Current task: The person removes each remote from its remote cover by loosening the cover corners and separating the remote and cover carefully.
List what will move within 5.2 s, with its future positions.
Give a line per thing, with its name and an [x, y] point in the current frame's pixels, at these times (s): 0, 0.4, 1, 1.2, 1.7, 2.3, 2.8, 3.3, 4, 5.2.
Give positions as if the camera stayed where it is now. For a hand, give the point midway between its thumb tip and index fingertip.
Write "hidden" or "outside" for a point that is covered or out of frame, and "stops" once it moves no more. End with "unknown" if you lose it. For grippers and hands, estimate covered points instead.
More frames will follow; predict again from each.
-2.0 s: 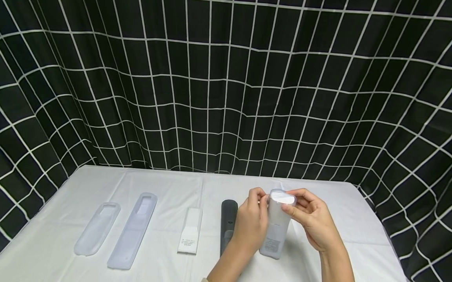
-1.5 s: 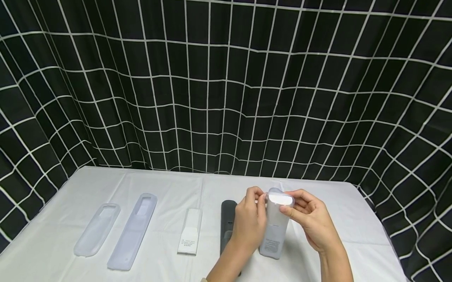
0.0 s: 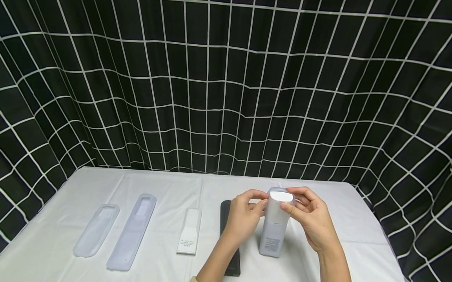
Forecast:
large white remote: [276, 224] [277, 224] [277, 224] [277, 223] [277, 222] [275, 213] stops
translucent silicone remote cover: [275, 224] [276, 224] [276, 224] [277, 224] [277, 223] [274, 214] stops
left hand: [274, 194] [277, 198] [278, 200] [279, 201] [278, 203] [275, 196] [273, 199] [274, 203] [273, 205] [273, 210]
right hand: [287, 193] [289, 192] [288, 191] [288, 193] [289, 195] [289, 195] [285, 201] [285, 205] [285, 210] [284, 214]

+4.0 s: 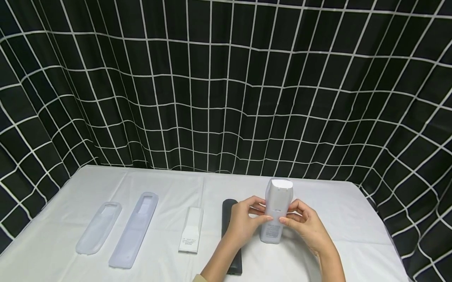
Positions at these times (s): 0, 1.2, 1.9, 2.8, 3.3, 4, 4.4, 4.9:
large white remote: [276, 211] [277, 212] [277, 211] [275, 207] [279, 211] [282, 213] [285, 214] [288, 212]
right hand: [287, 209] [287, 213] [285, 213] [296, 198] [304, 191] [302, 191] [299, 189] [308, 188]

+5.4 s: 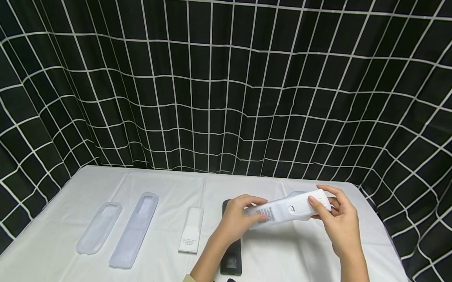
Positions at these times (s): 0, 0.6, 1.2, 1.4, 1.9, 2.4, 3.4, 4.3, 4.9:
large white remote: [290, 209] [290, 206] [285, 208] [284, 208] [283, 208] stops
translucent silicone remote cover: [279, 211] [278, 207] [274, 208] [273, 208] [272, 207] [269, 207] stops
left hand: [273, 204] [271, 203] [265, 202] [262, 200] [255, 192] [250, 190] [247, 189] stops
right hand: [314, 187] [316, 189] [311, 195] [309, 199] stops

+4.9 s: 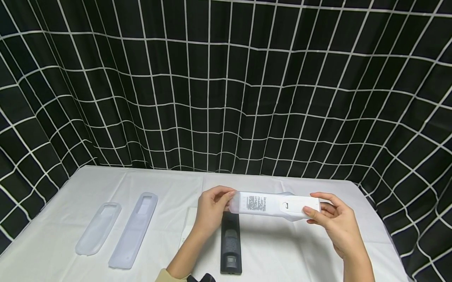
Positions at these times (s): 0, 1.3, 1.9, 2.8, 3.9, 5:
large white remote: [280, 205] [283, 206] [287, 205] [290, 206] [292, 206] [300, 206]
translucent silicone remote cover: [266, 204] [262, 203] [261, 203] [259, 203] [252, 201] [252, 205]
left hand: [244, 188] [241, 186] [238, 185] [237, 185] [231, 182] [231, 188]
right hand: [308, 197] [312, 197] [315, 197] [318, 198] [320, 198] [328, 195]

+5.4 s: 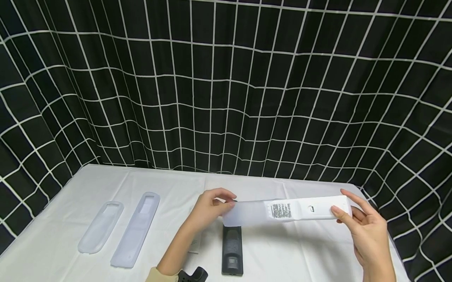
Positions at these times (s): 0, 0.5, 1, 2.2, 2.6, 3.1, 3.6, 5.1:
large white remote: [307, 208] [305, 209] [303, 206] [295, 207] [293, 201] [292, 198] [294, 196] [302, 196]
translucent silicone remote cover: [258, 212] [257, 218] [257, 218] [257, 230] [257, 229] [258, 230] [258, 232] [259, 235]
left hand: [244, 196] [255, 205] [258, 206] [267, 210] [265, 208] [267, 208] [267, 209] [267, 215]
right hand: [334, 193] [332, 190] [332, 188] [322, 184] [319, 181] [314, 180] [312, 184] [319, 185]

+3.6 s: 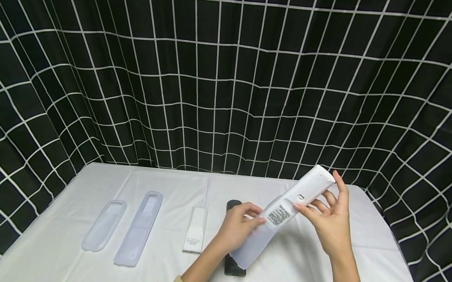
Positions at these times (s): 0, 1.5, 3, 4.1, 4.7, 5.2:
large white remote: [298, 197] [306, 197] [313, 199] [295, 210] [287, 218] [282, 223]
translucent silicone remote cover: [261, 233] [263, 236] [254, 227] [227, 218] [206, 217] [191, 219]
left hand: [271, 209] [270, 216] [262, 210] [235, 200] [217, 199] [204, 201]
right hand: [317, 185] [324, 187] [331, 186] [309, 189] [300, 194] [294, 198]

